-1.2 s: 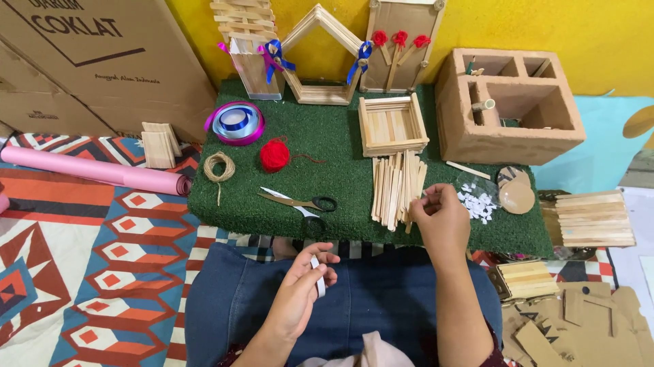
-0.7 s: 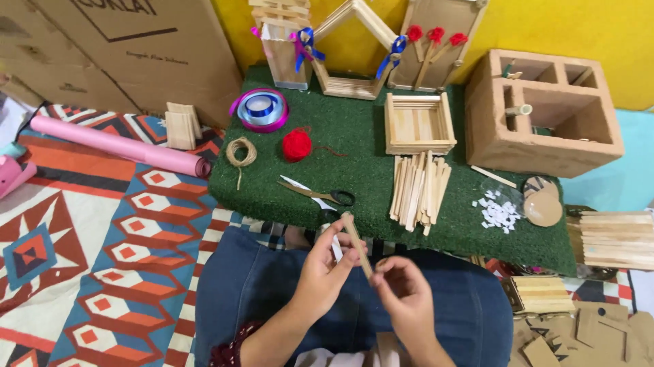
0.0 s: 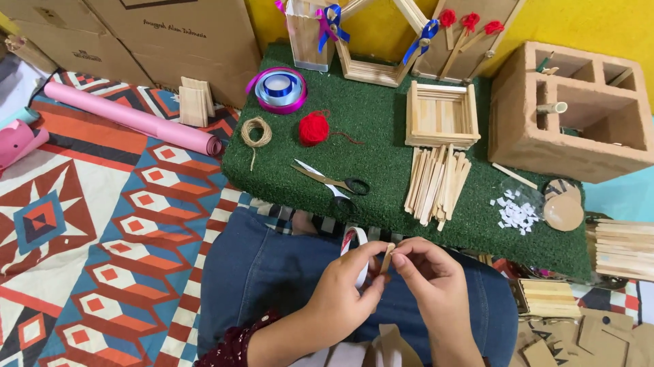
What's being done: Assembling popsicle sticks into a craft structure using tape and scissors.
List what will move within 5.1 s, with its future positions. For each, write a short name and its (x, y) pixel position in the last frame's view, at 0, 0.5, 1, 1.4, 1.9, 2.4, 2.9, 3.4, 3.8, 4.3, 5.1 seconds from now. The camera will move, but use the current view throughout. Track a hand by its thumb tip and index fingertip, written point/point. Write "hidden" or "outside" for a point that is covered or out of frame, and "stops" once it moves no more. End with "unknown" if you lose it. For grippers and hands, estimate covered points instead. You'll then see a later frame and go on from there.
white tape roll: (355, 252) (349, 245) (346, 242) (345, 242) (347, 242) (354, 246) (337, 234) (333, 228) (333, 229) (337, 231) (339, 230)
single popsicle stick: (386, 260) (385, 256) (387, 254) (387, 253) (379, 247) (373, 242) (368, 238) (366, 169) (365, 171) (365, 158) (372, 148)
left hand: (381, 283)/(391, 249) (379, 274)/(385, 246) (376, 268)/(385, 242) (374, 268)/(384, 241) (378, 265)/(387, 243) (378, 276)/(392, 257) (363, 246)/(356, 211) (341, 248)/(334, 212) (343, 249)/(330, 209) (346, 254)/(335, 213) (346, 252)/(336, 213)
right hand: (397, 262)/(397, 254) (393, 260)/(392, 258) (391, 258)/(387, 256) (391, 257)/(386, 254) (388, 258)/(384, 255) (389, 266)/(403, 266) (379, 274)/(374, 267) (367, 200)/(381, 168) (381, 208)/(380, 193) (372, 214)/(367, 202) (385, 178)/(383, 172)

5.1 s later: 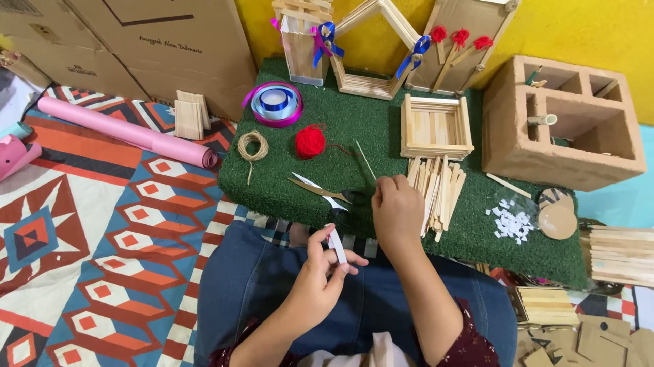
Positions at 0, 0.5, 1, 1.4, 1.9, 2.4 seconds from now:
white tape roll: (336, 246) (340, 245) (342, 248) (339, 248) (344, 250) (360, 252)
pile of loose popsicle sticks: (436, 194) (436, 193) (437, 195) (458, 201) (466, 202) (469, 205)
left hand: (344, 268)/(333, 228) (347, 269)/(337, 227) (349, 272)/(340, 230) (347, 270)/(337, 229) (351, 274)/(342, 233) (363, 292)/(359, 239)
right hand: (381, 193)/(379, 187) (402, 216)/(407, 199) (398, 213)/(403, 196) (439, 221)/(436, 204) (444, 224)/(449, 204) (369, 283)/(374, 267)

